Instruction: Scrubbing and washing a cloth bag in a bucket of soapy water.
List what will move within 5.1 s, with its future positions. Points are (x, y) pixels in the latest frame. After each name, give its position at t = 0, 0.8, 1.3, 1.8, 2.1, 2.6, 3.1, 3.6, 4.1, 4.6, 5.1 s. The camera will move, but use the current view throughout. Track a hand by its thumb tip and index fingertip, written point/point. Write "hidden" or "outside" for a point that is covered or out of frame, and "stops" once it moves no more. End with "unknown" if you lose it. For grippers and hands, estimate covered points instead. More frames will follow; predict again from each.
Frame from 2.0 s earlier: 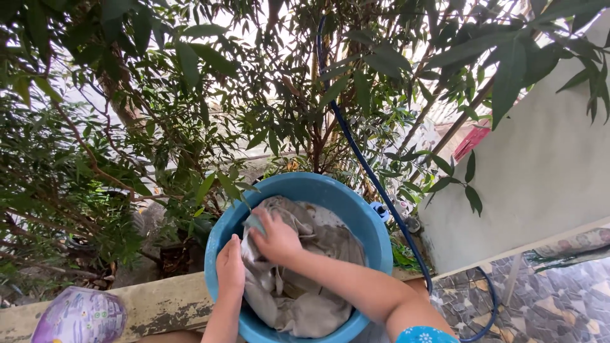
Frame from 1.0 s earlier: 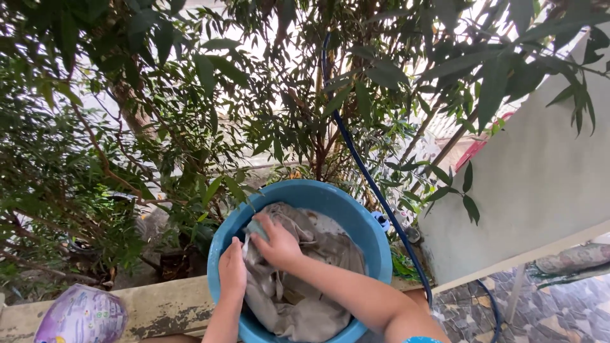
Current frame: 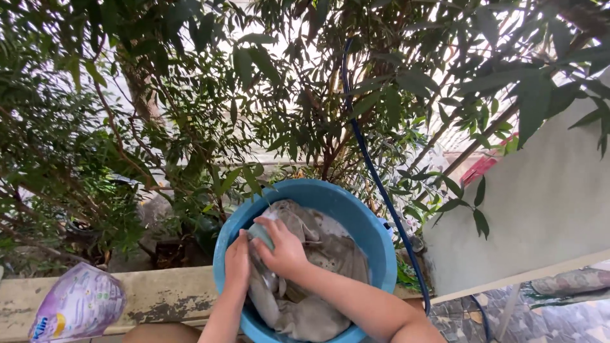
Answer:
light blue scrubbing sponge: (260, 235) (274, 217) (272, 218) (269, 222) (263, 228) (266, 220) (265, 217) (267, 225) (262, 235) (270, 233) (269, 225)
right hand: (256, 242)/(257, 219) (269, 222)/(274, 206) (267, 224)/(273, 208) (264, 229)/(272, 214) (258, 234)/(261, 214) (261, 226)/(266, 206) (260, 223)/(266, 204) (262, 229)/(268, 212) (257, 241)/(261, 220) (264, 240)/(272, 225) (263, 231)/(270, 216)

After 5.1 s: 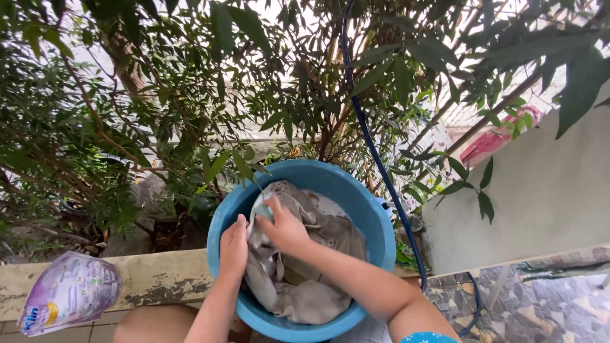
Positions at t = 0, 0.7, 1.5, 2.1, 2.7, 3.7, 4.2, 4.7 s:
beige cloth bag: (304, 254) (303, 255) (302, 258) (306, 256) (307, 259) (304, 258) (294, 246) (292, 245)
light blue scrubbing sponge: (265, 212) (270, 200) (267, 240) (274, 198) (259, 249) (308, 244) (317, 208) (306, 207)
left hand: (241, 220)/(253, 234) (246, 220)/(250, 239) (240, 220)/(249, 235) (245, 219)/(253, 238) (241, 215)/(255, 220) (272, 232)/(262, 222) (269, 246)/(264, 221) (286, 237)/(269, 214)
right hand: (259, 220)/(266, 203) (265, 207)/(274, 192) (262, 231)/(272, 217) (263, 209)/(269, 197) (259, 253)/(267, 232) (303, 249)/(304, 228) (315, 211)/(323, 193) (319, 211)/(322, 198)

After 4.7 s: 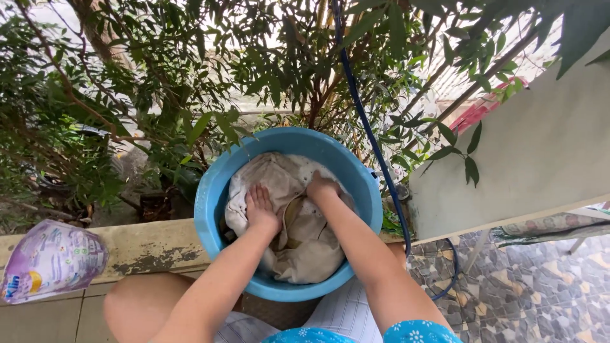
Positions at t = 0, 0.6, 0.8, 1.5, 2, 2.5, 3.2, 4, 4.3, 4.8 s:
beige cloth bag: (288, 217) (289, 225) (290, 226) (289, 230) (293, 231) (297, 227) stops
light blue scrubbing sponge: (302, 178) (284, 172) (301, 169) (310, 176) (323, 179) stops
left hand: (282, 209)/(264, 187) (288, 212)/(277, 193) (289, 214)/(279, 197) (267, 187)/(263, 182) (259, 185)/(252, 182) (260, 186)/(249, 179) (269, 211)/(252, 184) (269, 209)/(253, 183) (256, 192)/(253, 190) (255, 196)/(255, 196)
right hand: (315, 183)/(317, 172) (279, 174)/(279, 161) (297, 168)/(309, 161) (312, 177)/(321, 168) (288, 196)/(283, 203) (290, 208)/(285, 218) (309, 214)/(309, 223) (286, 186)/(279, 193) (288, 210)/(284, 215) (284, 206)/(290, 213)

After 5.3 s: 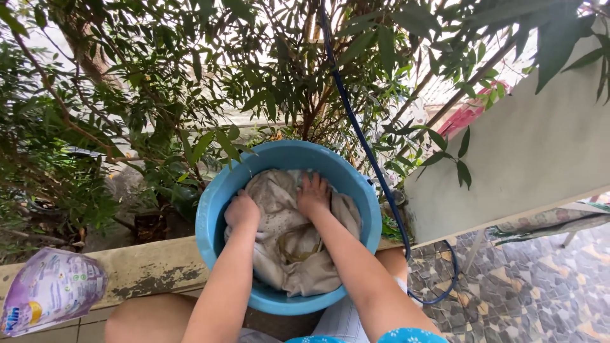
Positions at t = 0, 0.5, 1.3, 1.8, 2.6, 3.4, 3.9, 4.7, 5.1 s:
beige cloth bag: (292, 232) (286, 233) (288, 231) (288, 232) (285, 233) (264, 213) (269, 223) (265, 220) (273, 221)
light blue scrubbing sponge: (313, 181) (305, 182) (283, 194) (288, 188) (305, 171) (304, 186) (300, 185) hidden hidden
left hand: (247, 200)/(244, 197) (266, 202)/(272, 178) (274, 202)/(272, 175) (275, 202)/(272, 176) (253, 199)/(247, 201) (270, 168)/(245, 161) (294, 199)/(288, 186) (283, 227)/(278, 216) (302, 221)/(295, 217)
right hand: (298, 190)/(305, 170) (298, 192)/(312, 174) (277, 203)/(299, 183) (281, 193)/(301, 179) (292, 176)/(312, 165) (297, 173)/(307, 175) (297, 192)/(304, 185) (294, 198)/(301, 195) (309, 186)/(308, 188)

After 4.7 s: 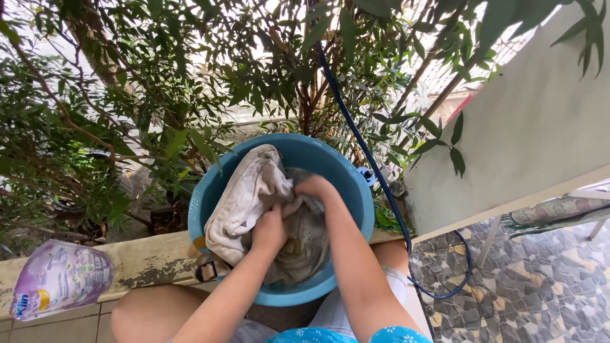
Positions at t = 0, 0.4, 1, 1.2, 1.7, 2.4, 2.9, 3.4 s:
light blue scrubbing sponge: hidden hidden hidden hidden (305, 186) (316, 218) stops
left hand: (282, 222)/(278, 211) (299, 216)/(293, 211) (291, 200)/(292, 189) (288, 192)/(292, 185) (285, 188)/(285, 177) (287, 183)/(277, 186) (287, 183)/(279, 184) (286, 182)/(280, 182)
right hand: (297, 193)/(304, 191) (308, 181)/(307, 183) (304, 184)/(307, 186) (307, 192)/(311, 191) (305, 201)/(305, 180) (297, 198)/(298, 191) (290, 195)/(293, 189) (295, 188)/(292, 184)

